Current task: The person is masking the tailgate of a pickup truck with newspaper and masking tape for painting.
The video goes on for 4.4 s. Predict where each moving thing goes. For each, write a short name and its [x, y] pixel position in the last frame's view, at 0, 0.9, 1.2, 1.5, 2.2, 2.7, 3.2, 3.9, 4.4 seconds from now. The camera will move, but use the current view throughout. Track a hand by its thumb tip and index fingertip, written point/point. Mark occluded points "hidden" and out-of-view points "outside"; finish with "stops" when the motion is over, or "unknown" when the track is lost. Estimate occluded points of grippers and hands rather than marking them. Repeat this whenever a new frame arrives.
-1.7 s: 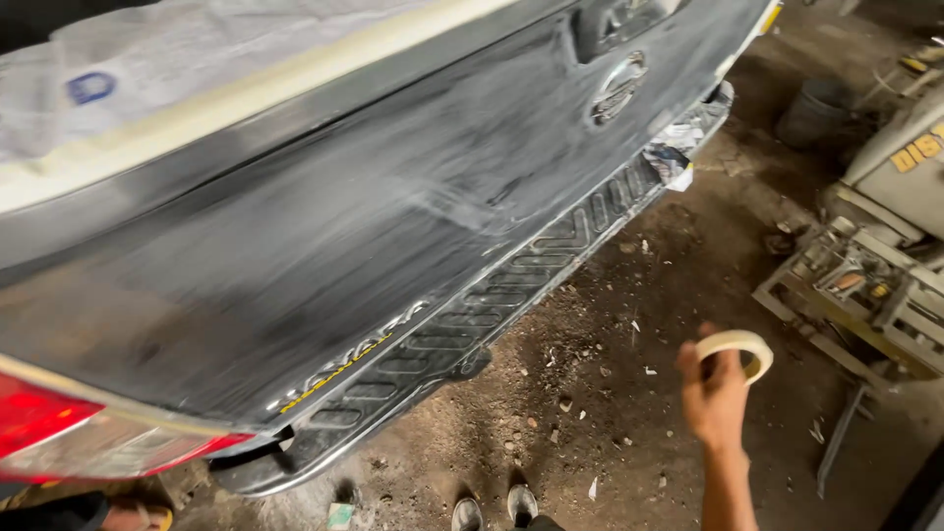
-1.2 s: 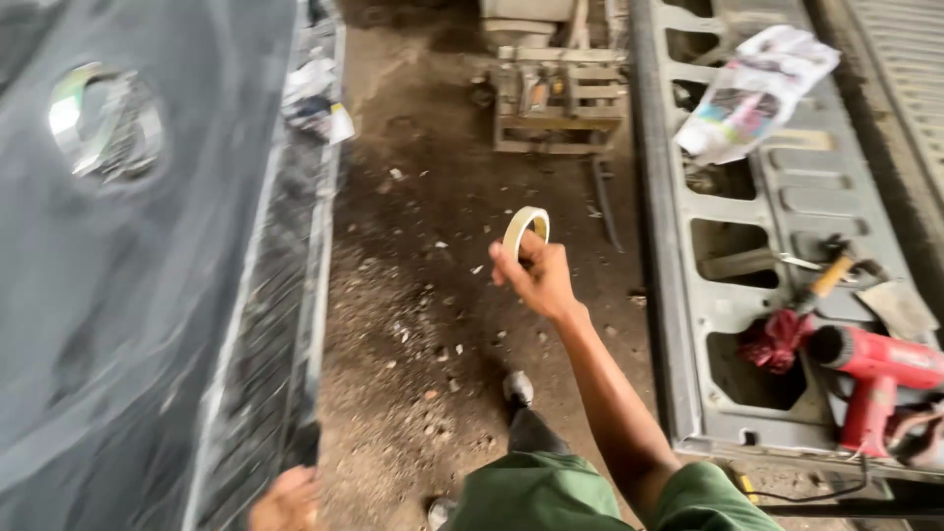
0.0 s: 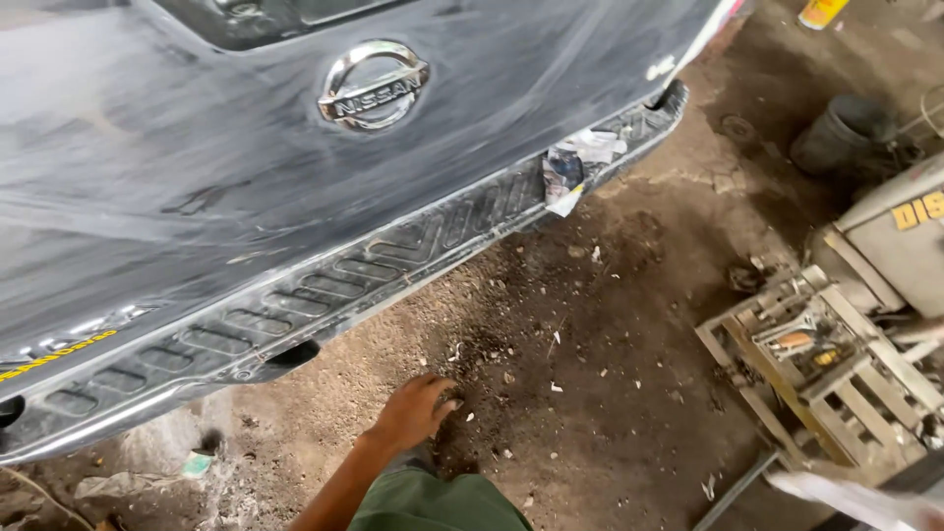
roll of masking tape: hidden [657, 164] [671, 159] [555, 180] [597, 28] outside outside outside outside
newspaper sheet with colour photo: hidden [506, 290] [488, 227] [416, 213] [343, 131] outside outside outside outside
left hand: [454, 405]/[452, 387] [499, 326]/[486, 319] [439, 256]/[440, 239] [378, 243]/[376, 233] [247, 263]/[218, 262] [235, 35]/outside [259, 33]/outside [258, 24]/outside [254, 8]/outside

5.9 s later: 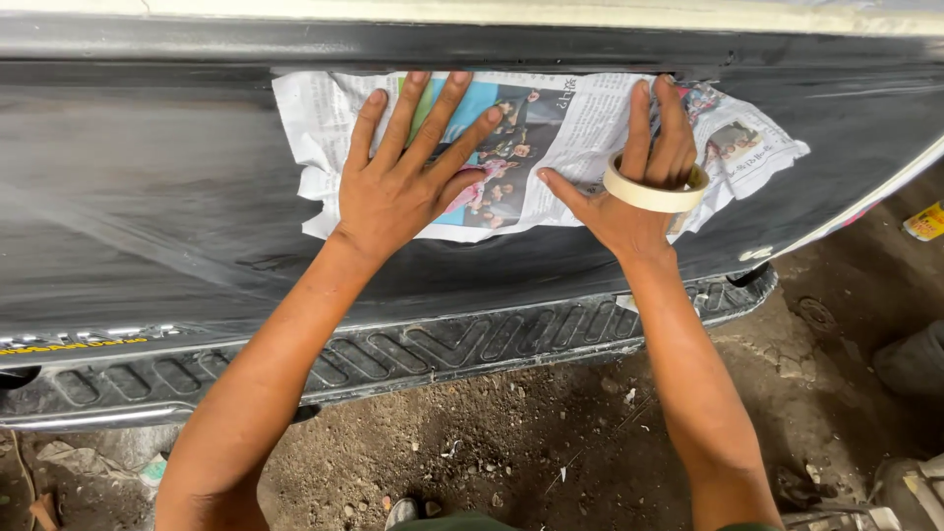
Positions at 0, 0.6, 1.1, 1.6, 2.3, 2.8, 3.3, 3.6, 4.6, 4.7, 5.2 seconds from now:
roll of masking tape: [655, 184] [569, 216] [739, 178] [592, 184] [610, 177] [607, 177] [556, 238] [538, 219] [653, 181] [653, 175] [658, 186]
newspaper sheet with colour photo: [534, 152] [543, 147] [540, 151] [526, 146] [541, 142] [542, 145] [546, 151] [569, 166] [545, 152] stops
left hand: [478, 173]/[489, 114] [496, 178]/[508, 114] [489, 183]/[503, 117] [480, 153]/[485, 98] [391, 170]/[384, 146] [374, 240]/[368, 225] [452, 203]/[442, 161] [449, 201]/[442, 162] [457, 203]/[456, 162] [491, 212]/[505, 171] [525, 194]/[557, 150]
right hand: [549, 172]/[643, 92] [511, 175]/[514, 179] [663, 152]/[671, 155] [502, 166]/[528, 113] [516, 165]/[542, 110] [515, 161]/[542, 108] [501, 184]/[493, 161] [493, 205]/[476, 165] [563, 167]/[582, 122] [562, 166]/[581, 121] [571, 171]/[584, 130]

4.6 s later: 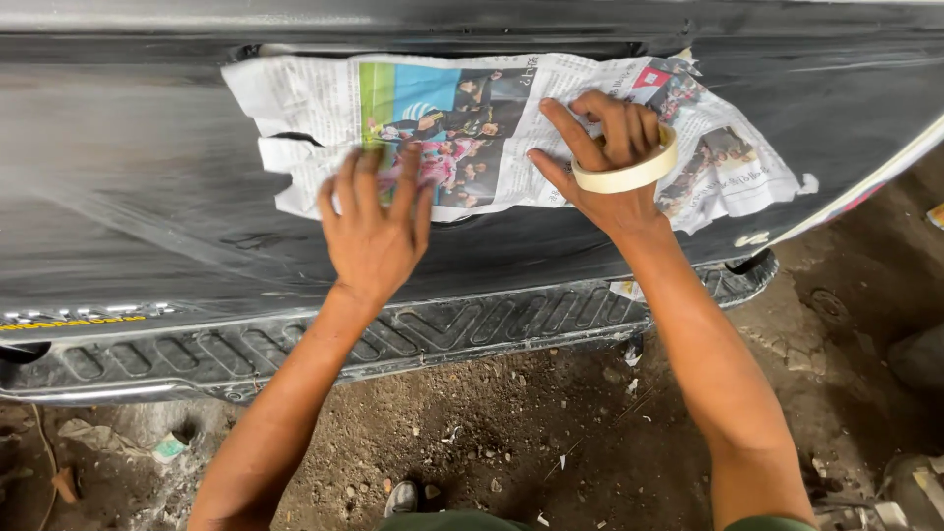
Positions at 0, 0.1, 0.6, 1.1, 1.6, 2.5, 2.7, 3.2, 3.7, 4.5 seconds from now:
roll of masking tape: [625, 164] [625, 157] [630, 169] [622, 186] [632, 187] [631, 176] [633, 194] [629, 229] [684, 233] [739, 338]
newspaper sheet with colour photo: [516, 136] [515, 136] [516, 133] [538, 148] [538, 148] [534, 123] [532, 133] [490, 293] [555, 254] [630, 288]
left hand: [431, 189]/[427, 147] [467, 198]/[478, 155] [502, 179]/[531, 134] [505, 176]/[529, 132] [423, 189]/[439, 138] [368, 154]/[289, 119] [370, 163]/[317, 129] [468, 241]/[471, 221] [487, 262]/[426, 159] [566, 278]/[564, 276]
right hand: [538, 152]/[549, 105] [537, 150]/[548, 103] [547, 156]/[553, 112] [539, 161]/[546, 131] [548, 161]/[550, 127] [539, 152]/[552, 124] [545, 165]/[562, 135] [523, 247]/[560, 162] [613, 213]/[625, 174] [676, 306]/[680, 294]

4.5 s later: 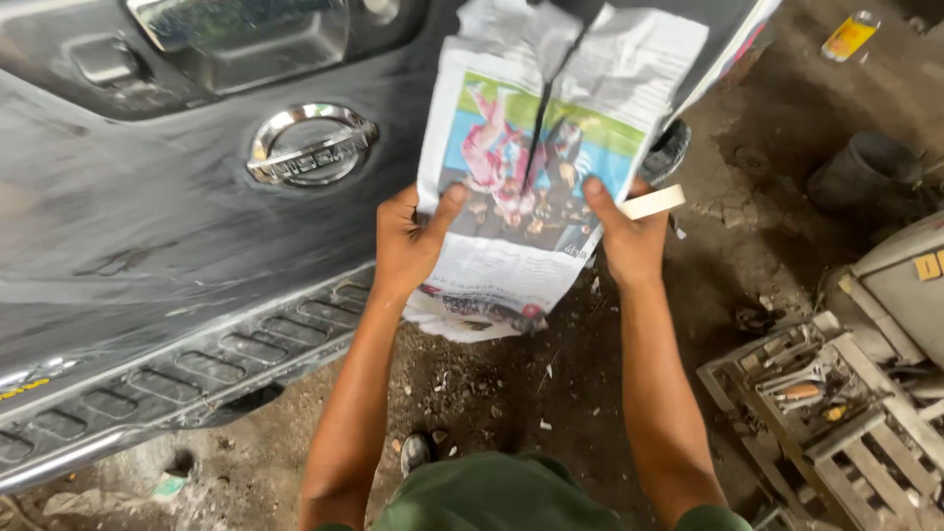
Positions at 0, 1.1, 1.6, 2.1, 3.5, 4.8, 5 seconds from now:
roll of masking tape: [649, 204] [603, 254] [579, 250] [479, 191] outside [520, 29] [521, 35]
newspaper sheet with colour photo: [534, 184] [499, 229] [447, 331] [355, 331] [304, 97] [360, 5] outside
left hand: [463, 192]/[465, 191] [470, 280]/[467, 252] [358, 366]/[340, 316] [377, 355]/[357, 244] [287, 51]/outside [301, 51]/outside [293, 54]/outside
right hand: [583, 189]/[588, 176] [572, 250]/[563, 232] [517, 294]/[488, 271] [466, 272]/[415, 274] outside [426, 26]/outside [426, 23]/outside

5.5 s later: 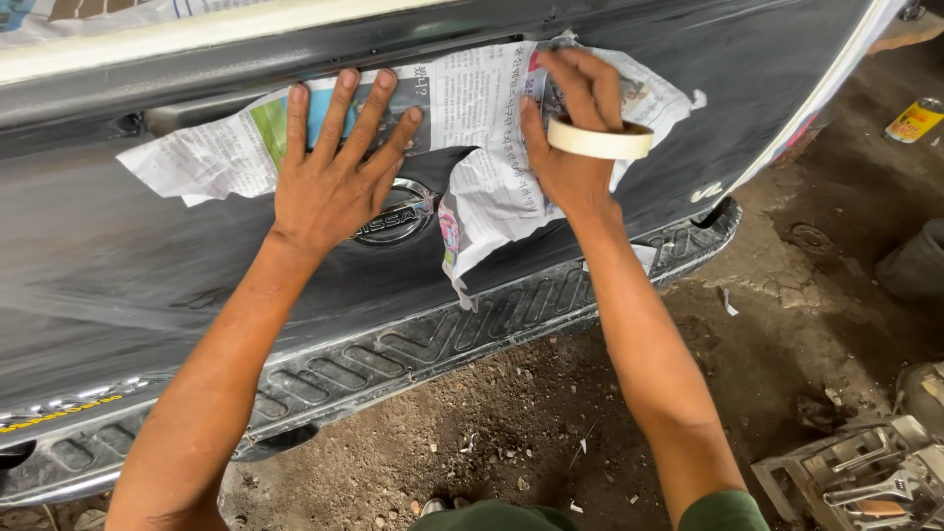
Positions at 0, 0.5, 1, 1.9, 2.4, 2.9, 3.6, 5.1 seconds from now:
roll of masking tape: [599, 139] [598, 116] [611, 213] [626, 329] [632, 346] [662, 355] [660, 406] [810, 471]
newspaper sheet with colour photo: [450, 118] [432, 141] [438, 183] [504, 279] [495, 279] [513, 290] [561, 355] [727, 485]
left hand: [395, 155]/[409, 117] [367, 158]/[418, 131] [414, 224]/[428, 207] [513, 356]/[512, 334] [542, 370]/[520, 359] [543, 381]/[543, 358] [566, 411]/[569, 402] [705, 486]/[714, 474]
right hand: [524, 104]/[538, 62] [518, 123]/[518, 61] [540, 251]/[547, 239] [569, 324]/[573, 324] [577, 336]/[581, 334] [598, 367]/[593, 349] [584, 414]/[585, 398] [747, 489]/[737, 479]

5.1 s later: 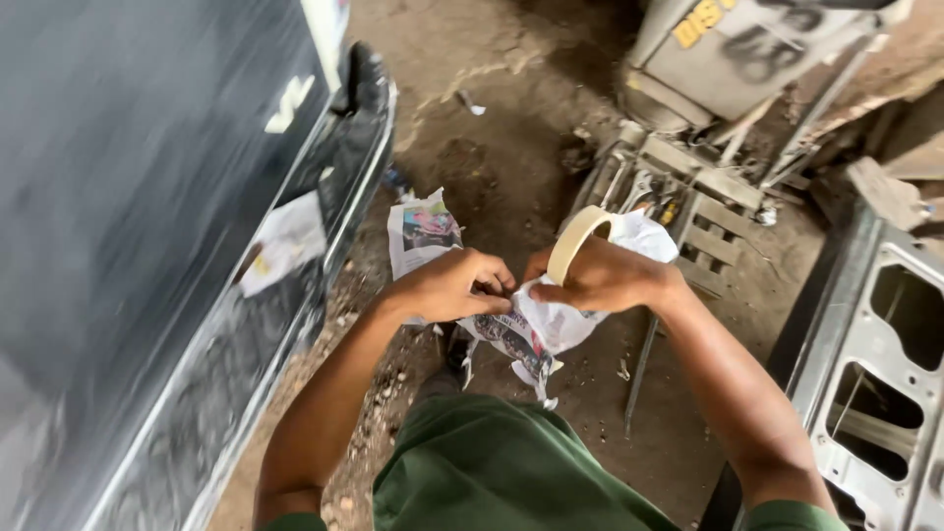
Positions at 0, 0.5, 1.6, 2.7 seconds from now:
roll of masking tape: [580, 243] [661, 280] [683, 310] [660, 327]
newspaper sheet with colour photo: [524, 302] [588, 286] [529, 329] [511, 339]
left hand: [507, 316]/[512, 292] [561, 305]/[561, 299] [569, 340]/[575, 327] [567, 338]/[572, 327]
right hand: [536, 302]/[529, 290] [580, 309]/[591, 298] [597, 352]/[596, 343] [584, 360]/[584, 343]

